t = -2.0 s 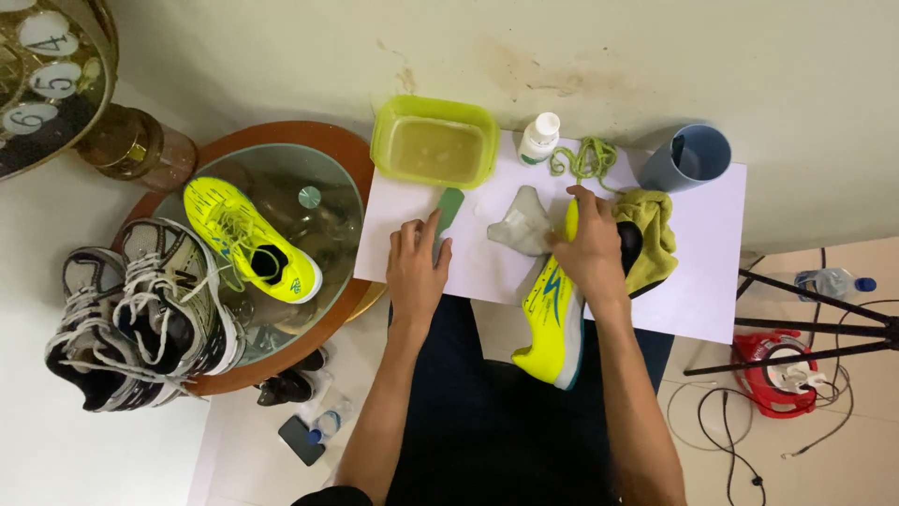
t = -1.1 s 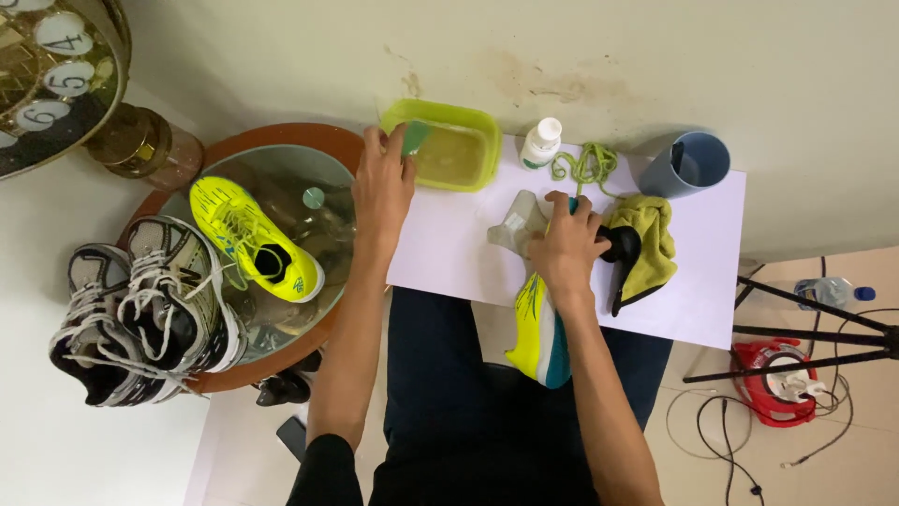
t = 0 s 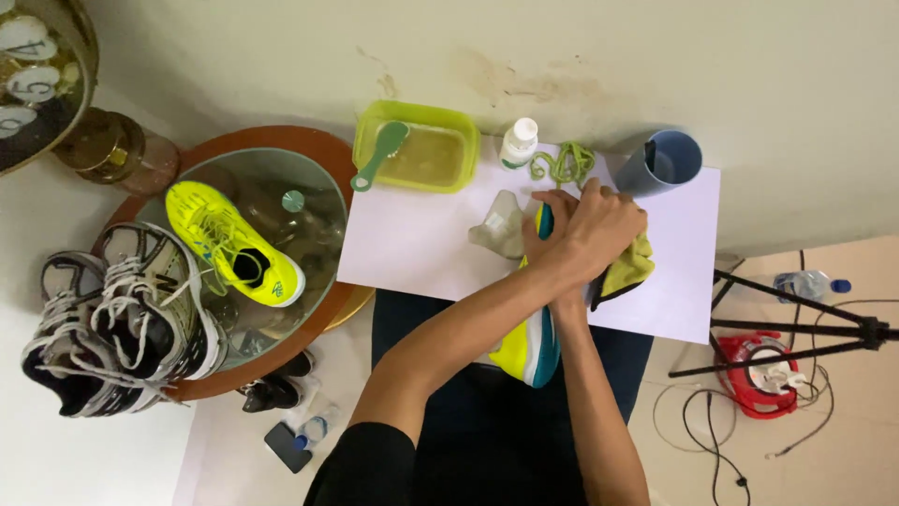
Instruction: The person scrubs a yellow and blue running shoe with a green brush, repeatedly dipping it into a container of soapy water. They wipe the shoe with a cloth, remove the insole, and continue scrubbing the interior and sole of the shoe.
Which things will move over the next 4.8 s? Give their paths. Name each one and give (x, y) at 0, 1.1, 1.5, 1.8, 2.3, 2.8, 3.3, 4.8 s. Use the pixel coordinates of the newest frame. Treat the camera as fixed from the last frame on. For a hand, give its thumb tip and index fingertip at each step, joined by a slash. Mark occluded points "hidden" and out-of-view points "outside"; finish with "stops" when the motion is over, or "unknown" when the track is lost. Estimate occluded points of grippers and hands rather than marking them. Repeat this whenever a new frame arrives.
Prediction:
green and black cloth: (624, 253) (505, 245) (510, 234) (505, 229) (492, 229) (461, 238) (459, 241) (505, 216)
left hand: (612, 215)/(616, 234) (503, 271)/(524, 207) (520, 262)/(535, 219) (513, 233)/(532, 204) (495, 231)/(515, 201) (468, 247)/(480, 207) (477, 261)/(477, 210) (515, 244)/(530, 193)
right hand: (541, 220)/(553, 196) (538, 226)/(544, 195) (546, 231)/(551, 195) (550, 233)/(557, 196) (542, 241)/(549, 203) (548, 246)/(548, 204) (554, 242)/(554, 202) (559, 239)/(570, 201)

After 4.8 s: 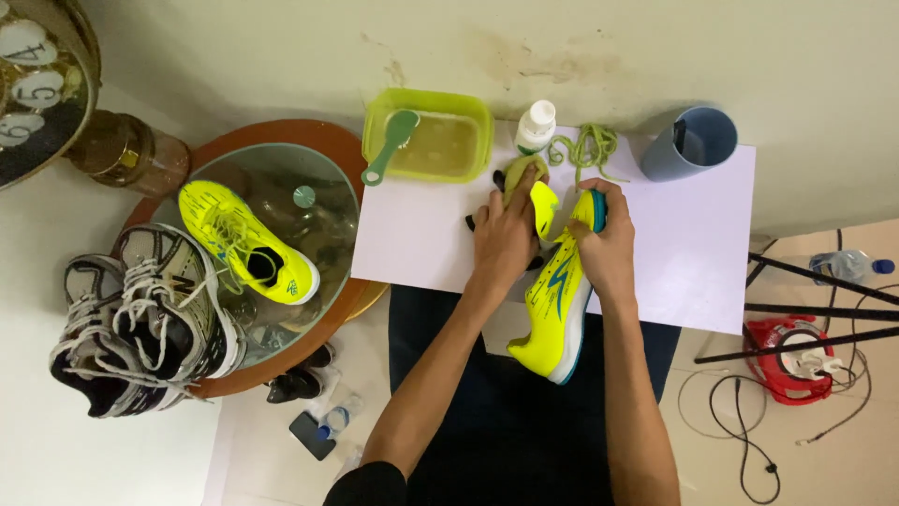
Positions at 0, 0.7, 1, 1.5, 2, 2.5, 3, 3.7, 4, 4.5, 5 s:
unlaced yellow and blue running shoe: (562, 288) (573, 287) (569, 286) (565, 286) (568, 304) (557, 305) (551, 298) (544, 233) (547, 231) (530, 230) (531, 229)
green and black cloth: (515, 204) (471, 226) (500, 222) (480, 251) (544, 253) (559, 232) (612, 220) (657, 246) (677, 243) stops
left hand: (527, 233)/(542, 178) (485, 255)/(499, 200) (513, 257)/(533, 202) (466, 254)/(494, 217) (521, 221)/(525, 186) (533, 222)/(523, 189) (581, 308)/(555, 239) (521, 258)/(567, 225) (526, 247)/(552, 212) (398, 157)/(388, 144) (391, 157)/(390, 147)
right hand: (572, 227)/(584, 185) (593, 227)/(609, 193) (606, 207)/(609, 189) (606, 207)/(609, 189) (630, 236)/(603, 183) (555, 245)/(584, 177) (640, 207)/(658, 182) (659, 250)/(646, 197) (575, 266)/(569, 210) (559, 271)/(563, 190) (525, 221)/(527, 194)

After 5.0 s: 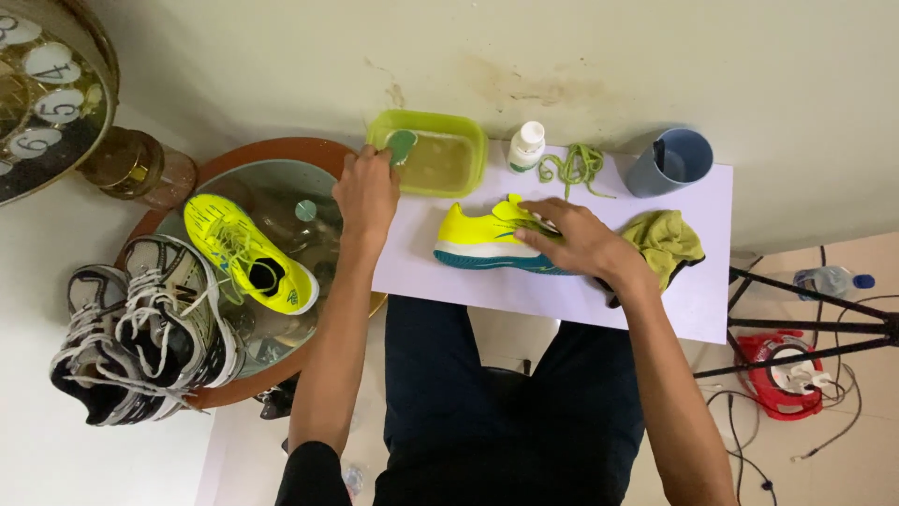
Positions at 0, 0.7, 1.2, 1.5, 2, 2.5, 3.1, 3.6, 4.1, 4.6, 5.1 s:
unlaced yellow and blue running shoe: (524, 239) (525, 257) (533, 262) (533, 267) (536, 275) (534, 275) (535, 276) (535, 277) (535, 276) (534, 277) (534, 283)
left hand: (392, 173)/(391, 163) (391, 173)/(394, 156) (495, 253)/(497, 230) (498, 270)/(500, 241) (500, 277)/(505, 255) (501, 276)/(503, 250) (500, 279)/(505, 255) (499, 279)/(507, 262) (500, 273)/(505, 248) (498, 277)/(505, 253) (497, 287)/(503, 271)
right hand: (519, 232)/(521, 207) (500, 223)/(500, 230) (505, 211)/(501, 209) (527, 224)/(510, 218) (541, 250)/(521, 215) (553, 251)/(524, 240) (540, 222)/(528, 226) (555, 257)/(526, 254) (551, 261)/(526, 251) (526, 272)/(521, 259) (525, 257)/(483, 258)

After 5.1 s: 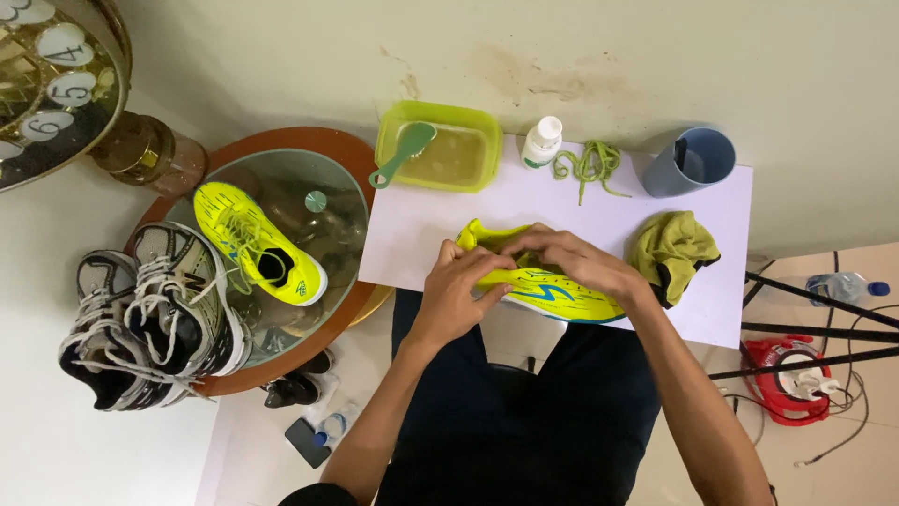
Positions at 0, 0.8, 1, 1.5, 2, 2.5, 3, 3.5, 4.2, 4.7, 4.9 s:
green scrub brush: (405, 150) (405, 150) (405, 150) (404, 149) (415, 147) (433, 159) (435, 162) (507, 247) (514, 256) (493, 245) (518, 254)
unlaced yellow and blue running shoe: (548, 282) (545, 261) (545, 256) (535, 239) (536, 239) (536, 238) (537, 238) (546, 239) stops
left hand: (509, 284)/(516, 268) (510, 260)/(513, 231) (477, 220)/(484, 195) (399, 155)/(389, 144) (409, 162)/(409, 154) (422, 178)/(425, 153) (424, 189)/(425, 162) (499, 240)/(491, 238) (507, 248)/(500, 249) (484, 236)/(475, 237) (509, 241)/(501, 246)
right hand: (539, 255)/(496, 255) (543, 237)/(534, 217) (553, 231)/(543, 234) (552, 206)/(548, 215) (548, 208)/(546, 217) (549, 208)/(549, 216) (547, 210)/(547, 213) (548, 217)/(549, 221) (547, 209)/(546, 215) stops

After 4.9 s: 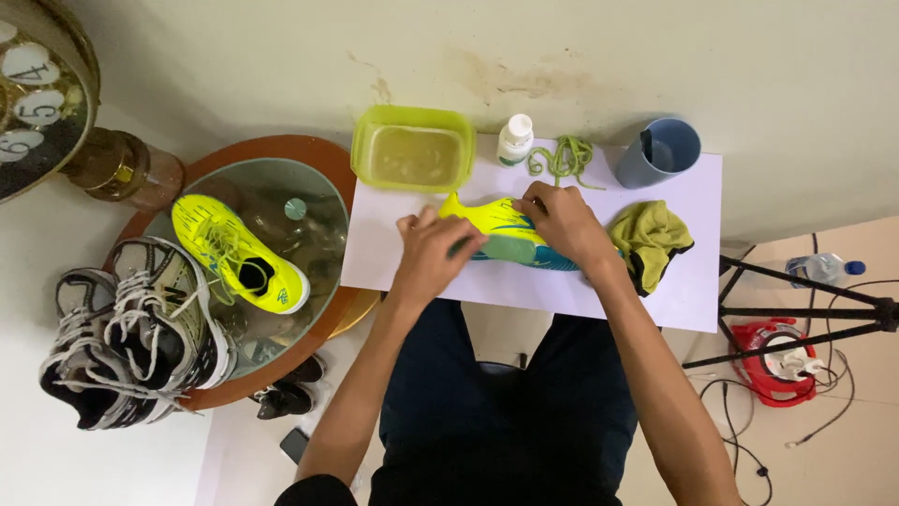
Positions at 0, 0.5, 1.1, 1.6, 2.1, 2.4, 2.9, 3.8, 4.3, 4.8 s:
green scrub brush: (493, 249) (480, 248) (471, 240) (509, 248) (499, 233) (512, 238) (544, 239) (516, 218) (474, 254) (480, 237)
left hand: (484, 238)/(477, 243) (474, 237)/(464, 237) (468, 224)/(456, 230) (501, 222)/(479, 238) (492, 202)/(471, 223) (514, 200)/(490, 219) (541, 207)/(520, 222) (509, 195)/(492, 209) (469, 225)/(450, 247) (466, 212)/(457, 231)

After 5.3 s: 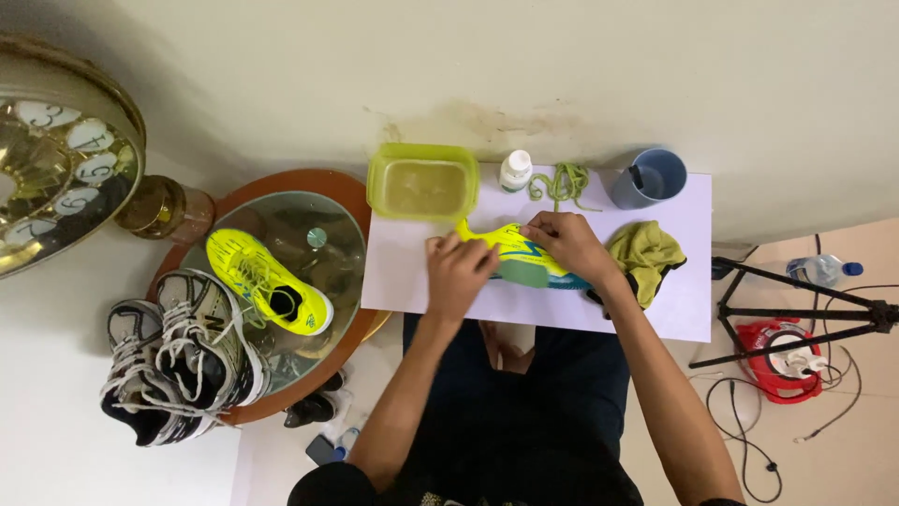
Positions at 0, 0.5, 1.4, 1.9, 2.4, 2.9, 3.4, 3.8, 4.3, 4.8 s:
green scrub brush: (508, 268) (533, 271) (480, 255) (487, 257) (494, 262) (506, 255) (524, 259) (539, 275) (503, 265) (476, 262)
unlaced yellow and blue running shoe: (530, 257) (529, 256) (539, 260) (554, 268) (556, 272) (559, 274) (553, 273) (550, 277) (538, 275) (548, 271)
left hand: (499, 245)/(484, 263) (524, 245)/(509, 265) (465, 233)/(458, 250) (473, 232)/(462, 257) (486, 234)/(474, 257) (498, 226)/(476, 244) (518, 228)/(495, 250) (534, 234)/(509, 264) (498, 230)/(481, 255) (468, 234)/(466, 263)
right hand: (524, 229)/(525, 237) (526, 232)/(525, 239) (589, 299)/(581, 262) (587, 309)/(583, 268) (580, 313)/(577, 273) (579, 309)/(578, 265) (559, 306)/(562, 271) (541, 310)/(547, 277) (530, 304)/(532, 276) (537, 297)/(532, 260)

